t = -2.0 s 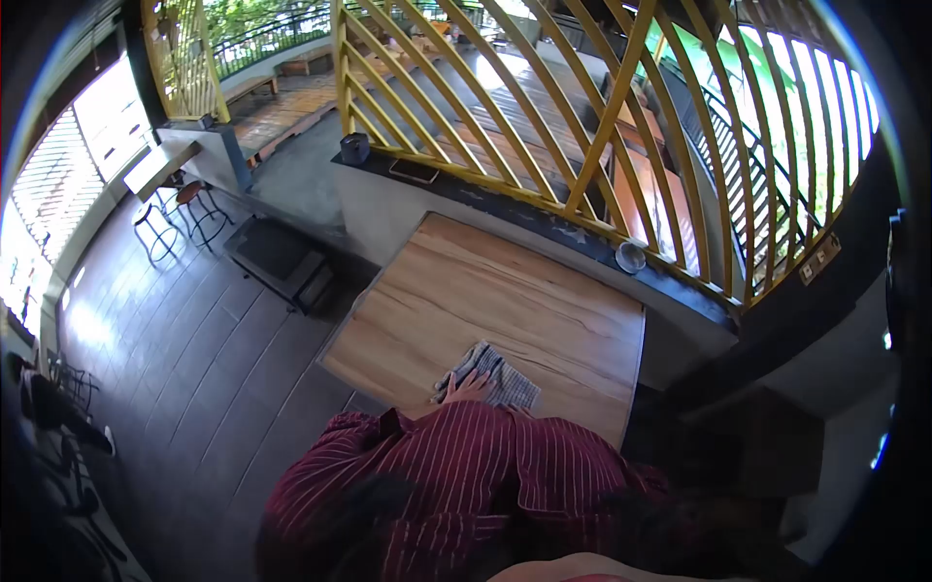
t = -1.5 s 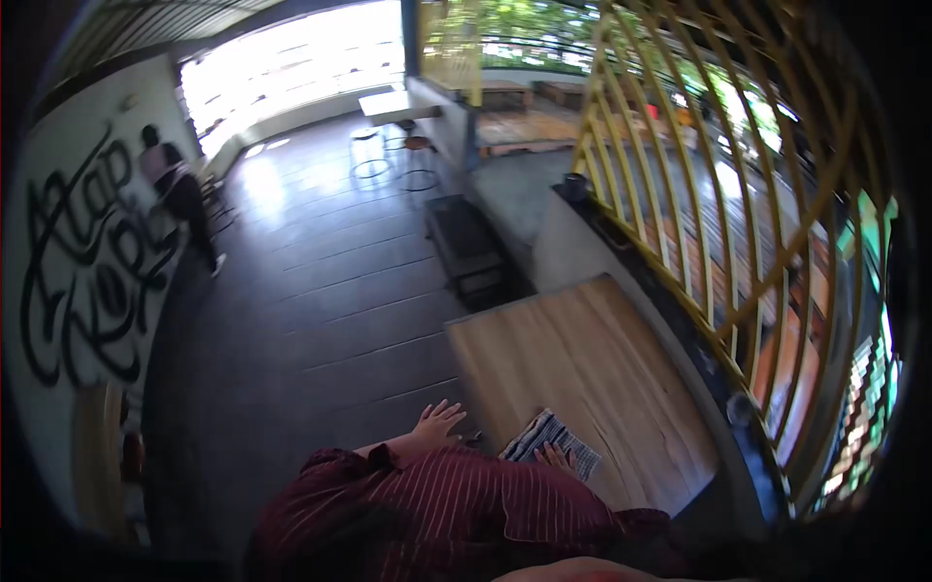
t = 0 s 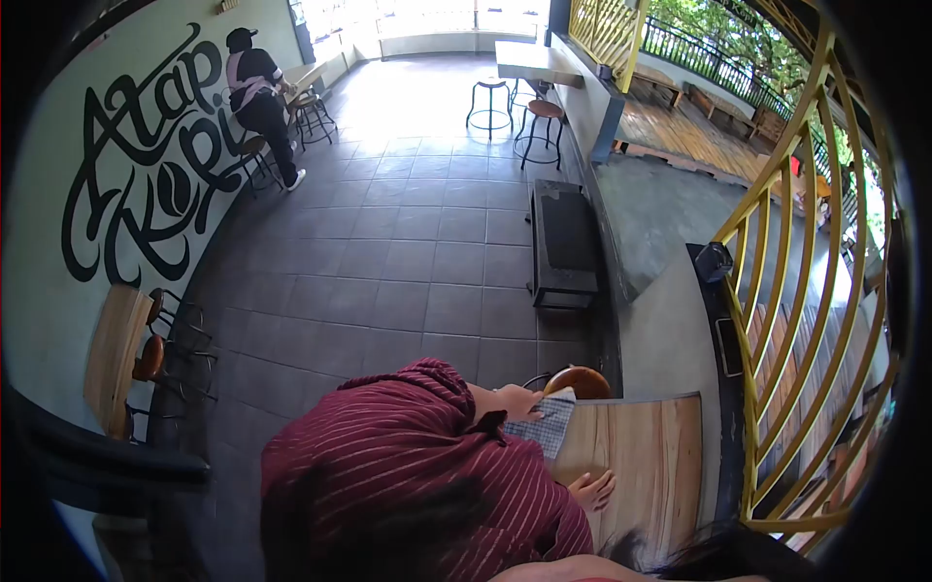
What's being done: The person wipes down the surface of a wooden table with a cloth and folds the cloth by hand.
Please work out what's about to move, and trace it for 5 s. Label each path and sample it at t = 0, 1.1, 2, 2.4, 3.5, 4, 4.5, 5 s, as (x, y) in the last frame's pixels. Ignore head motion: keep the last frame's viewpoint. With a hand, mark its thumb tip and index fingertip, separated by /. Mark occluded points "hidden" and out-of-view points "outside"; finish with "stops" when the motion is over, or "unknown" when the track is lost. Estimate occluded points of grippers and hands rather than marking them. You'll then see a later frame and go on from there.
grey checkered cloth: (543, 423) (529, 426) outside (545, 529) (584, 420) (549, 470) (526, 524) (502, 497)
left hand: (543, 415)/(537, 394) (522, 445)/(535, 413) (459, 519)/(489, 504) (485, 491)/(504, 477) (518, 439)/(541, 416) (516, 474)/(548, 454) (503, 538)/(532, 517) (490, 516)/(505, 480)
right hand: (589, 476)/(612, 472) (588, 474)/(612, 469) (593, 581)/outside (512, 536)/(541, 520) (557, 412)/(574, 393) (537, 479)/(560, 467) outside outside

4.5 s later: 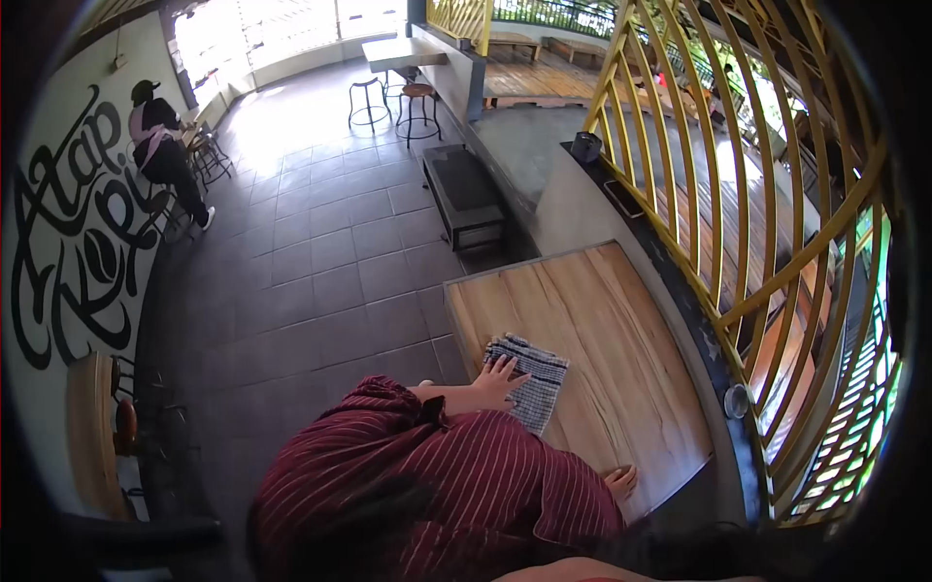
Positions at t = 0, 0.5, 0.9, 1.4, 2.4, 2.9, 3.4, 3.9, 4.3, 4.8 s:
grey checkered cloth: (526, 383) (492, 367) (483, 318) (483, 298) (598, 266) (515, 293) (581, 408) (632, 483) (670, 484) (690, 466)
left hand: (513, 405)/(527, 374) (491, 390)/(487, 350) (487, 335)/(458, 303) (482, 291)/(459, 294) (597, 273)/(595, 251) (516, 317)/(521, 286) (514, 377)/(522, 347) (507, 394)/(511, 353) (523, 367)/(522, 316) (521, 370)/(523, 317)
right hand: (621, 470)/(636, 467) (618, 469)/(635, 467) (618, 471)/(635, 468) (587, 349)/(601, 344) (578, 337)/(595, 332) (570, 331)/(591, 327) (566, 434)/(579, 418) (625, 489)/(647, 486) (671, 484)/(673, 493) (696, 462)/(695, 473)

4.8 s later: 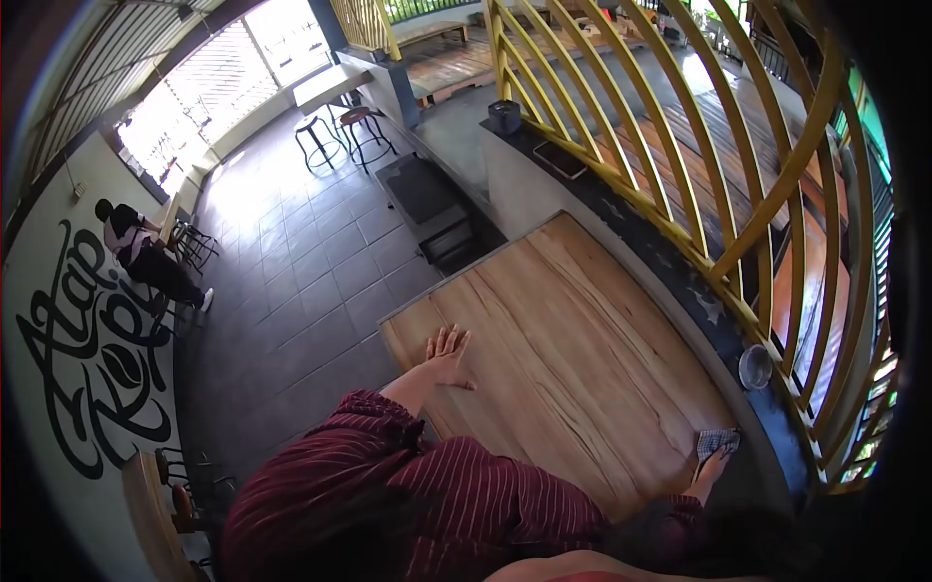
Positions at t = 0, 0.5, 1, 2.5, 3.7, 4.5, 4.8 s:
grey checkered cloth: (717, 447) (646, 450) (542, 442) (554, 243) (543, 205) (502, 372) (520, 418)
right hand: (722, 442)/(725, 451) (643, 514)/(657, 507) (524, 471)/(543, 451) (553, 368)/(569, 351) (544, 374)/(566, 357) (498, 377)/(544, 368) (538, 426)/(555, 414)

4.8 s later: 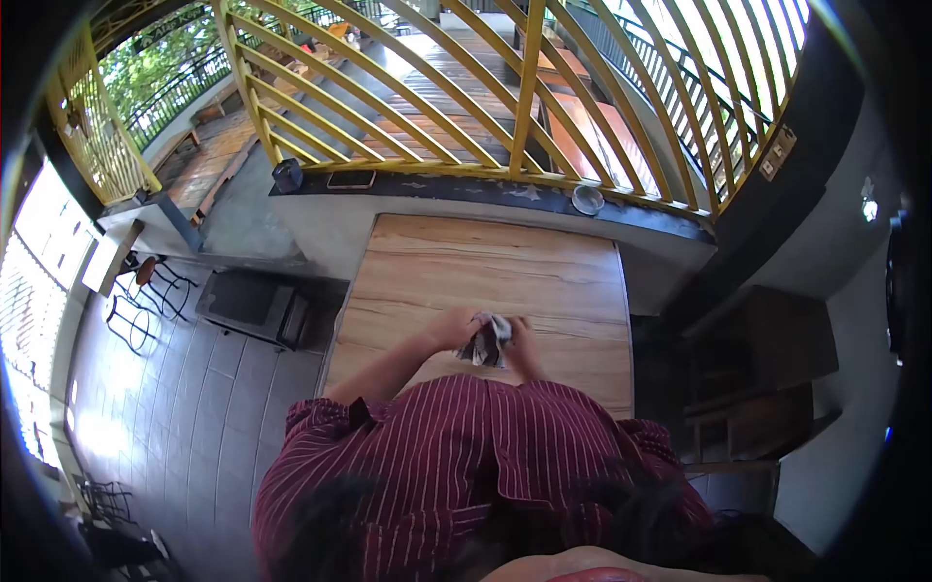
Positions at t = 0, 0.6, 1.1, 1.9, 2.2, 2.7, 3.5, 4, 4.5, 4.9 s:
grey checkered cloth: (486, 339) (537, 302) (563, 281) (565, 267) (567, 241) (564, 275) (563, 298) (565, 314) (551, 293) (593, 264)
left hand: (487, 318)/(485, 322) (521, 271)/(533, 283) (529, 242)/(519, 231) (503, 229)/(501, 221) (486, 215)/(489, 206) (482, 231)/(485, 226) (502, 276)/(500, 275) (572, 275)/(572, 266) (552, 246)/(559, 231) (550, 290)/(553, 282)
right hand: (501, 336)/(502, 317) (552, 280)/(545, 280) (612, 244)/(611, 233) (630, 249)/(627, 244) (633, 230)/(631, 223) (634, 245)/(633, 240) (620, 276)/(618, 281) (578, 271)/(569, 274) (584, 281)/(583, 265) (616, 288)/(616, 283)

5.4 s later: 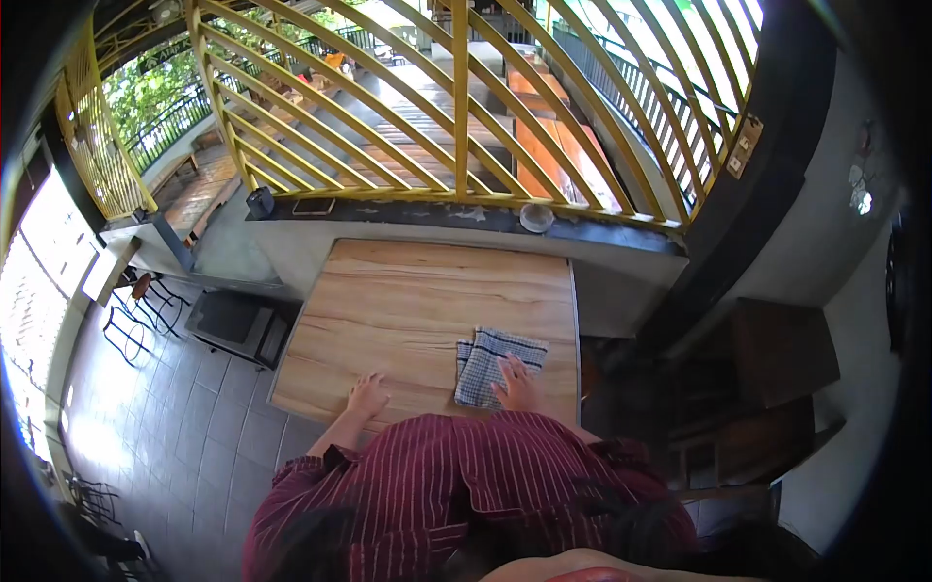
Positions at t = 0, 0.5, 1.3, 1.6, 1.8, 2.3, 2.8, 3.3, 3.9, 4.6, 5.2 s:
grey checkered cloth: (498, 367) (535, 344) (468, 368) (553, 421) (555, 413) (560, 360) (555, 266) (557, 280) (563, 409) (311, 366) (345, 386)
left hand: (388, 397)/(383, 377) (345, 420)/(336, 397) (305, 381)/(303, 363) (305, 390)/(296, 362) (334, 381)/(314, 348) (403, 363)/(363, 329) (402, 368)/(360, 332) (400, 369)/(362, 331) (395, 356)/(370, 335) (308, 391)/(310, 370) (357, 416)/(364, 391)
right hand: (496, 387)/(502, 366) (511, 361)/(527, 341) (449, 390)/(459, 370) (526, 427)/(550, 417) (530, 417)/(558, 408) (550, 384)/(572, 362) (549, 278)/(569, 267) (547, 301)/(565, 284) (539, 433)/(563, 410) (462, 419)/(478, 405) (478, 423)/(496, 406)

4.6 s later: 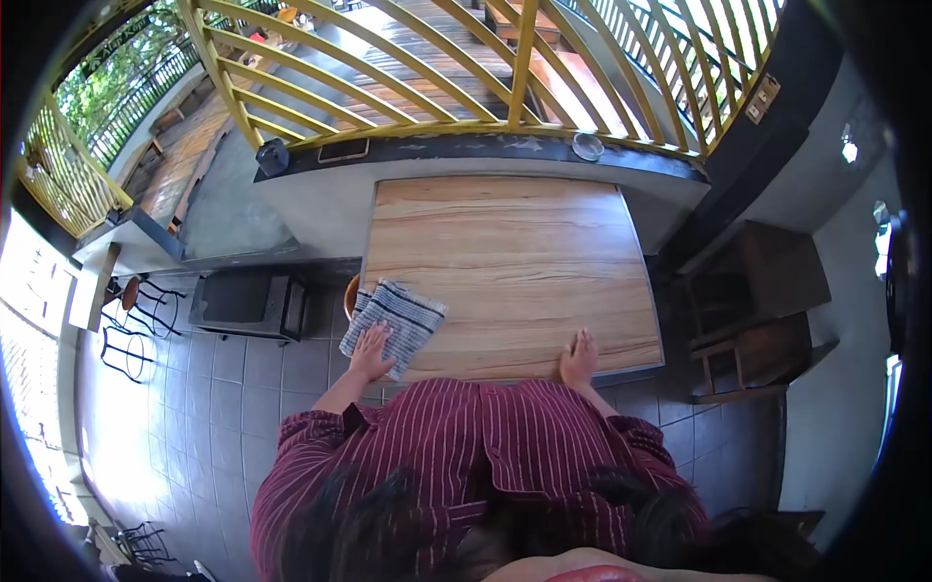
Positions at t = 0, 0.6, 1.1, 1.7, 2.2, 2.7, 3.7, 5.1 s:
grey checkered cloth: (393, 327) (439, 339) (597, 324) (425, 356) (404, 293) (388, 240) (424, 293) (499, 341)
left hand: (396, 357)/(392, 332) (459, 368)/(462, 340) (603, 355)/(615, 332) (455, 358)/(418, 345) unknown
right hand: (564, 347)/(578, 329) (582, 347)/(593, 328) (632, 342)/(632, 322) (623, 341)/(629, 322) (576, 315)/(591, 296) (544, 283)/(559, 265) (542, 280)/(557, 265) (504, 365)/(481, 343)

